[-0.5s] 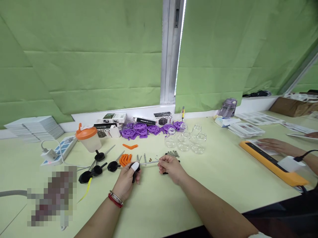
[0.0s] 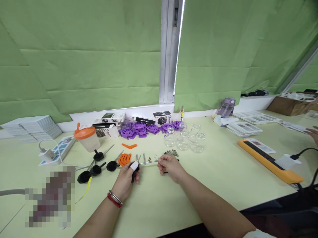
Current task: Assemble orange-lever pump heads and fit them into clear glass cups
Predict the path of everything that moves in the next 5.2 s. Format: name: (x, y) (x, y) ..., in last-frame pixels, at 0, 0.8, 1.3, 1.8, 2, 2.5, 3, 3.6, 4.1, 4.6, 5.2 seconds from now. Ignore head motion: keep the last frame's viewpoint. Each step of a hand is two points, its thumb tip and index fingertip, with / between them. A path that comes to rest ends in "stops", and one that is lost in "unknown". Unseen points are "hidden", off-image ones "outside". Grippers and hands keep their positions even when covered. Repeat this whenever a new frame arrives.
right hand: (157, 159)/(160, 163) (156, 158)/(160, 163) (158, 156)/(160, 166) (159, 155)/(158, 160) (161, 152)/(159, 157) (159, 162)/(158, 159) (160, 162)/(157, 163) (159, 162)/(157, 159) (159, 161)/(157, 164) stops

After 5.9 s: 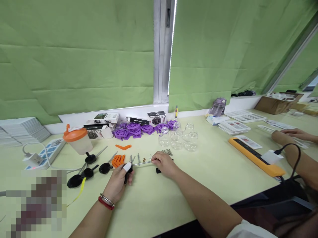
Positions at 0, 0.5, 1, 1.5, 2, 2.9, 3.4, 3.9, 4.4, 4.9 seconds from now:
black pump head with metal rod: (128, 171) (128, 170) (128, 170) (128, 170) (128, 170) (128, 170) (128, 170) (129, 170) (130, 171) (137, 159)
left hand: (131, 163)/(132, 169) (131, 163)/(132, 168) (131, 162)/(132, 168) (131, 163)/(132, 169) (132, 163)/(131, 169) (131, 163)/(132, 170) (131, 162)/(132, 170) (132, 163)/(132, 169) (134, 164)/(134, 170) (141, 158)/(142, 155)
right hand: (153, 161)/(152, 163) (154, 162)/(152, 163) (153, 161)/(152, 164) (154, 163)/(152, 163) (154, 162)/(151, 160) (153, 160)/(152, 163) (154, 161)/(152, 164) (154, 161)/(152, 164) (155, 161)/(154, 164) (162, 149)/(160, 147)

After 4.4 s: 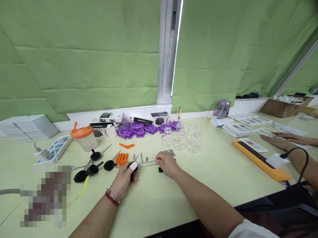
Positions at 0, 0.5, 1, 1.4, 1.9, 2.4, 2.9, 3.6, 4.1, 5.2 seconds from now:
black pump head with metal rod: (133, 169) (141, 157) (147, 147) (150, 142) (141, 142) stops
black pump head with metal rod: (109, 165) (109, 165) (109, 165) (109, 165) (110, 165) (112, 165) (113, 165) (110, 161) (110, 159) (118, 153)
left hand: (138, 162)/(138, 168) (144, 157)/(145, 154) unknown
right hand: (158, 160)/(156, 163) (165, 149)/(163, 147) (165, 148)/(162, 147) (165, 148)/(161, 148) (161, 163)/(161, 162) (166, 166)/(166, 166) (167, 159)/(167, 160) (177, 149)/(173, 148) (174, 151)/(169, 150) (147, 157)/(148, 159)

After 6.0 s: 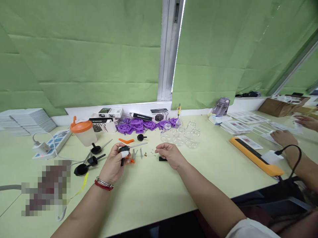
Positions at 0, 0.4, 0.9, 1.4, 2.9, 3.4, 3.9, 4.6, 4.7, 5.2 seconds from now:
black pump head with metal rod: (124, 151) (132, 157) stops
left hand: (128, 152)/(125, 145) (138, 159)/(136, 153) (139, 160)/(137, 155) stops
right hand: (156, 150)/(157, 148) (156, 154)/(156, 152) (156, 153)/(156, 153) (156, 153)/(156, 152) (157, 153)/(156, 156) (157, 153)/(158, 159) (156, 152)/(158, 159) (155, 153)/(153, 157) (155, 153)/(153, 156) (155, 153)/(155, 154)

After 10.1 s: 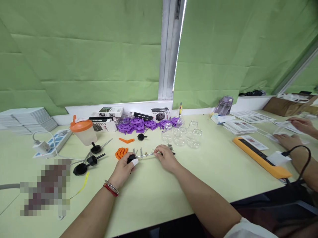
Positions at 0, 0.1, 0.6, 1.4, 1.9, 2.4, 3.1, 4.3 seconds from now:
black pump head with metal rod: (132, 159) (132, 159) (131, 159) (132, 159) (128, 155) (132, 147) (148, 135) (146, 136)
black pump head with metal rod: (92, 161) (92, 161) (92, 161) (92, 161) (92, 161) (92, 161) (90, 160) (106, 149)
left hand: (136, 161)/(136, 157) (137, 162)/(136, 157) (137, 161)/(136, 157) (137, 161)/(137, 157) (133, 156)/(132, 153) (132, 155)/(132, 146) (104, 161)/(108, 159) (112, 151)/(109, 146)
right hand: (156, 154)/(154, 155) (156, 153)/(154, 155) (155, 154)/(154, 154) (156, 155)/(154, 157) (143, 168)/(140, 161) (141, 153)/(141, 154) (155, 140)/(153, 140) (147, 151)/(143, 152)

